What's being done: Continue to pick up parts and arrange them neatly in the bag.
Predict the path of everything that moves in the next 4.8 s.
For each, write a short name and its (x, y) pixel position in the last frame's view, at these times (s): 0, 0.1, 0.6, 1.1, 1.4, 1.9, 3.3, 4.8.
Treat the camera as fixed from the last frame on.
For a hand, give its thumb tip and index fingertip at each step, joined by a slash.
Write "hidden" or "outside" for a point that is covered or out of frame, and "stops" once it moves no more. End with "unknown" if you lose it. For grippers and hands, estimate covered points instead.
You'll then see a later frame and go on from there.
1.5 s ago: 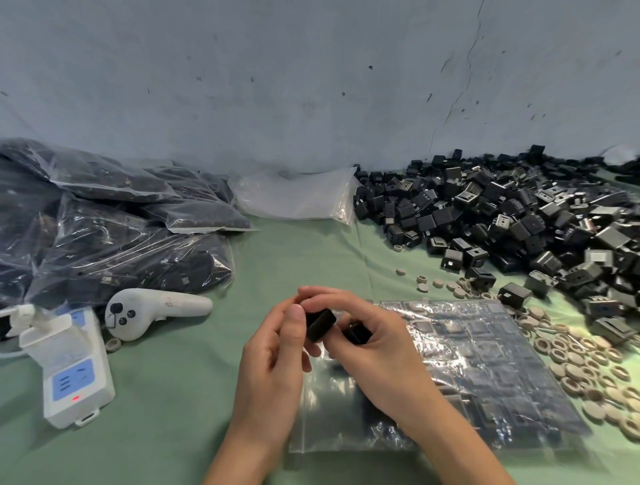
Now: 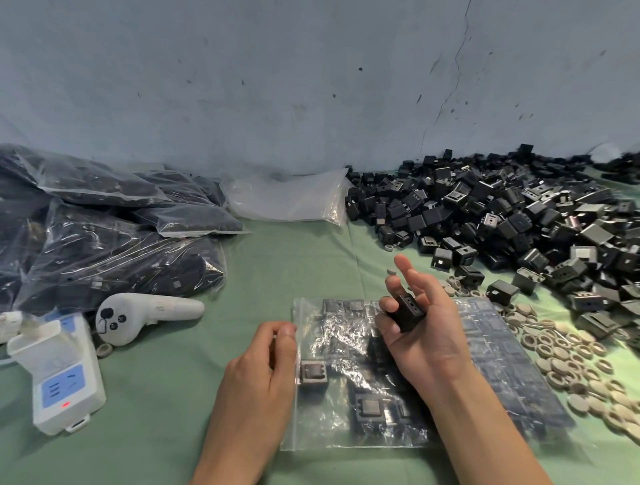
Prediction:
black plug adapter: (313, 375) (313, 375) (320, 378) (329, 381) (334, 382) (340, 377) hidden hidden
black plug adapter: (406, 310) (406, 311) (406, 311) (405, 311) (404, 311) (404, 311) (321, 313) (283, 380)
left hand: (286, 328)/(299, 332) (288, 332)/(300, 330) (314, 356)/(316, 333) (310, 346)/(313, 327) (308, 343)/(314, 328) (319, 348)/(328, 335) (299, 326)/(322, 313) (293, 369)/(298, 361)
right hand: (399, 271)/(388, 258) (399, 272)/(390, 259) (397, 272)/(388, 260) (398, 272)/(388, 260) (398, 272)/(387, 260) (398, 272)/(388, 259) (294, 332)/(309, 300) (389, 376)/(383, 352)

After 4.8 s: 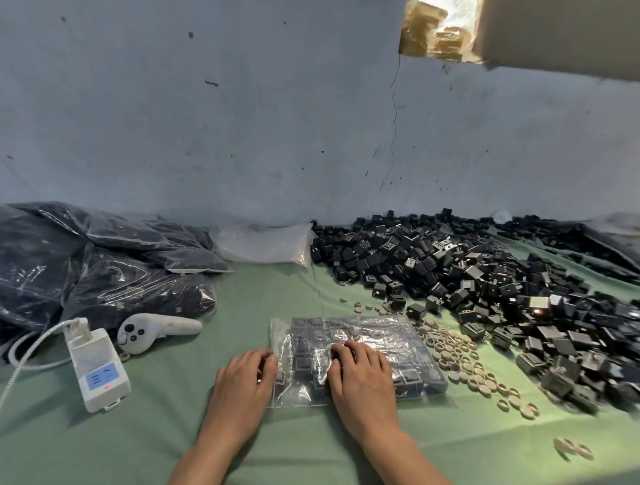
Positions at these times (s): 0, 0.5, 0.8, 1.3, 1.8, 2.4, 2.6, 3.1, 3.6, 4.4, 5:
black plug adapter: (264, 372) (277, 381) (279, 383) (287, 387) (300, 391) stops
left hand: (272, 357)/(275, 356) (289, 367)/(285, 344) (271, 360)/(270, 338) (235, 351)/(236, 333) (276, 361)/(285, 349) (272, 360)/(283, 351) (267, 365)/(280, 359) (255, 364)/(265, 361) (330, 293)/(333, 283) (406, 294)/(396, 279) (397, 290)/(385, 277)
right hand: (335, 360)/(333, 349) (339, 359)/(335, 351) (338, 360)/(334, 352) (339, 362)/(336, 354) (340, 362)/(338, 354) (330, 370)/(324, 358) (325, 371)/(318, 354) (382, 339)/(378, 318) (454, 309)/(464, 287) (450, 313)/(445, 304) (449, 314)/(445, 308)

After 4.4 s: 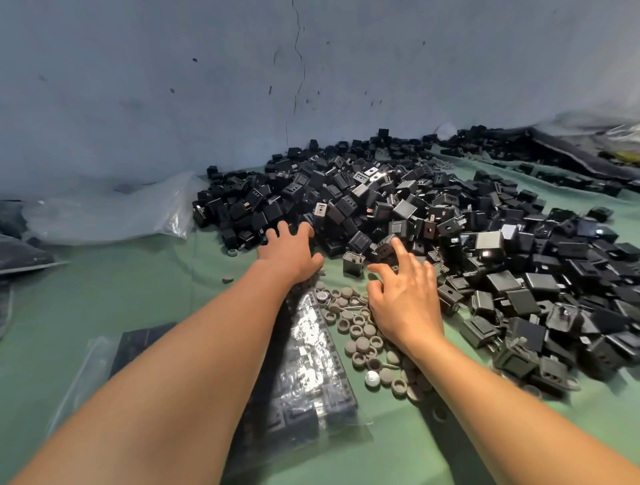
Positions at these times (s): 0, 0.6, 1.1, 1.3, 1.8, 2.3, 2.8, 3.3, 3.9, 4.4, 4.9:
black plug adapter: hidden hidden hidden hidden hidden (173, 240) outside outside (27, 351) (97, 382) (54, 348)
bunch of black plug adapters: hidden (297, 247) (284, 251) (283, 250) (278, 241) (199, 225) (29, 327) outside (20, 384) (168, 324) (265, 285)
left hand: (318, 254)/(306, 234) (306, 250)/(293, 233) (297, 256)/(288, 237) (297, 257)/(290, 239) (297, 246)/(286, 232) (180, 199)/(205, 210) outside/(30, 294) outside outside (116, 391)/(132, 345) (80, 359)/(100, 329)
right hand: (373, 274)/(369, 261) (372, 276)/(369, 266) (372, 277)/(370, 262) (372, 277)/(370, 262) (373, 278)/(371, 265) (372, 279)/(374, 263) (291, 243)/(289, 223) outside (79, 328)/(35, 339) unknown

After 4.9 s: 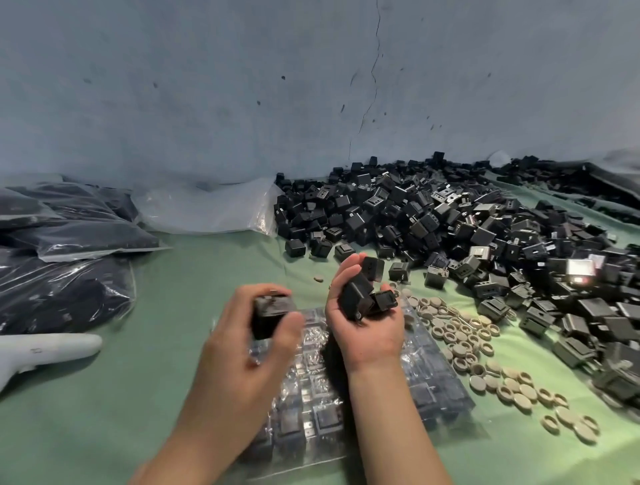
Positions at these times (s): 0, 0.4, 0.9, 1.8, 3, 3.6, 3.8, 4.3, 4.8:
black plug adapter: (272, 314) (172, 329) (191, 357) (253, 361) hidden hidden hidden (256, 367) (256, 367)
black plug adapter: (356, 297) (354, 302) (345, 311) (346, 315) (318, 326) (281, 329) (257, 319) (213, 352) (253, 331)
black plug adapter: hidden hidden hidden (347, 296) (317, 300) (300, 307) (306, 306) (341, 295) (342, 296)
bunch of black plug adapters: (378, 285) (375, 286) (359, 289) (361, 289) (335, 288) (317, 296) (325, 295) (360, 287) (362, 288)
left hand: (301, 325)/(297, 303) (195, 325)/(183, 313) (209, 341)/(216, 341) (212, 329)/(237, 330) (304, 354)/(296, 316) (290, 343)/(284, 304) (270, 333)/(259, 298) (213, 342)/(218, 329) (230, 338)/(238, 319)
right hand: (364, 279)/(336, 259) (374, 278)/(348, 261) (358, 280)/(335, 265) (357, 281)/(336, 263) (334, 274)/(305, 262) (321, 276)/(289, 271) (325, 277)/(298, 269) (360, 271)/(339, 262) (361, 272)/(339, 264)

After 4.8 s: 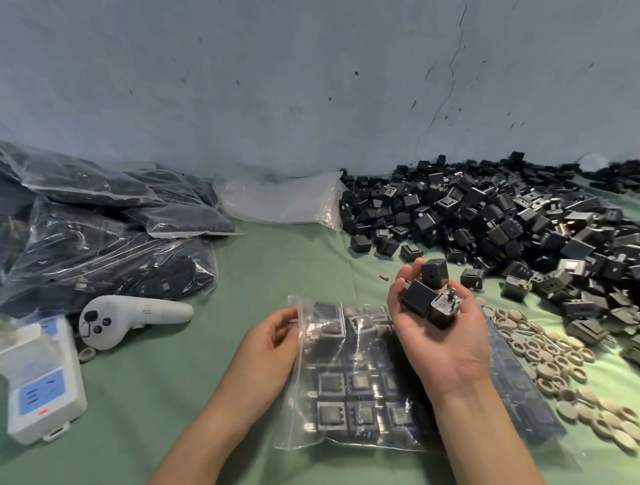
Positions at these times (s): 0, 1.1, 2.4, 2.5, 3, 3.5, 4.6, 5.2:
black plug adapter: (328, 320) (340, 320) (343, 324) (342, 323) (343, 322) hidden (349, 327) (347, 320)
black plug adapter: (418, 297) (411, 298) (413, 300) (412, 300) (410, 301) (409, 301) (402, 305) (413, 298)
bunch of black plug adapters: (440, 291) (432, 290) (434, 293) (433, 293) (432, 294) (430, 294) (423, 295) (434, 290)
left hand: (306, 324)/(314, 307) (307, 341)/(291, 289) (306, 342)/(309, 300) (304, 345)/(308, 304) (329, 320)/(321, 288) (345, 308)/(345, 277) (342, 290)/(359, 289) (357, 298)/(367, 288)
right hand: (443, 274)/(415, 264) (433, 275)/(408, 264) (437, 276)/(410, 266) (435, 277)/(409, 266) (433, 278)/(407, 266) (431, 278)/(405, 267) (423, 277)/(396, 266) (436, 274)/(412, 260)

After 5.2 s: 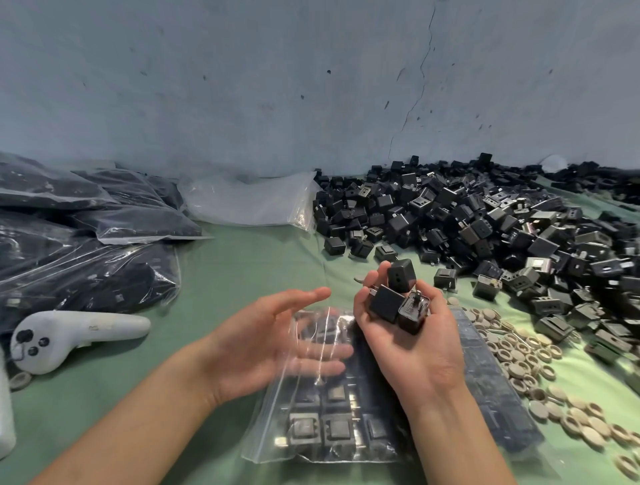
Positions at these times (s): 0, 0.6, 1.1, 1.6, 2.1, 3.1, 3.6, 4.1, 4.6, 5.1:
black plug adapter: (317, 330) (316, 333) (340, 327) (351, 329) stops
black plug adapter: (386, 303) (386, 305) (387, 304) (388, 306) (386, 306) (343, 317) (288, 308) (247, 333) (248, 342) (301, 337)
bunch of black plug adapters: (407, 294) (407, 296) (408, 296) (409, 297) (408, 297) (364, 305) (344, 319) (417, 296) (413, 300) (412, 302)
left hand: (327, 306)/(340, 294) (308, 336)/(317, 280) (285, 345)/(300, 284) (268, 336)/(287, 311) (306, 344)/(318, 317) (340, 341)/(338, 300) (279, 317)/(288, 301) (237, 317)/(242, 336) (257, 328)/(266, 331) (275, 328)/(283, 311)
right hand: (409, 277)/(385, 263) (409, 279)/(382, 267) (410, 280)/(383, 266) (410, 280)/(383, 268) (409, 280)/(382, 266) (365, 286)/(333, 279) (345, 291)/(324, 280) (389, 285)/(396, 288) (389, 291)/(393, 294) (389, 292)/(392, 296)

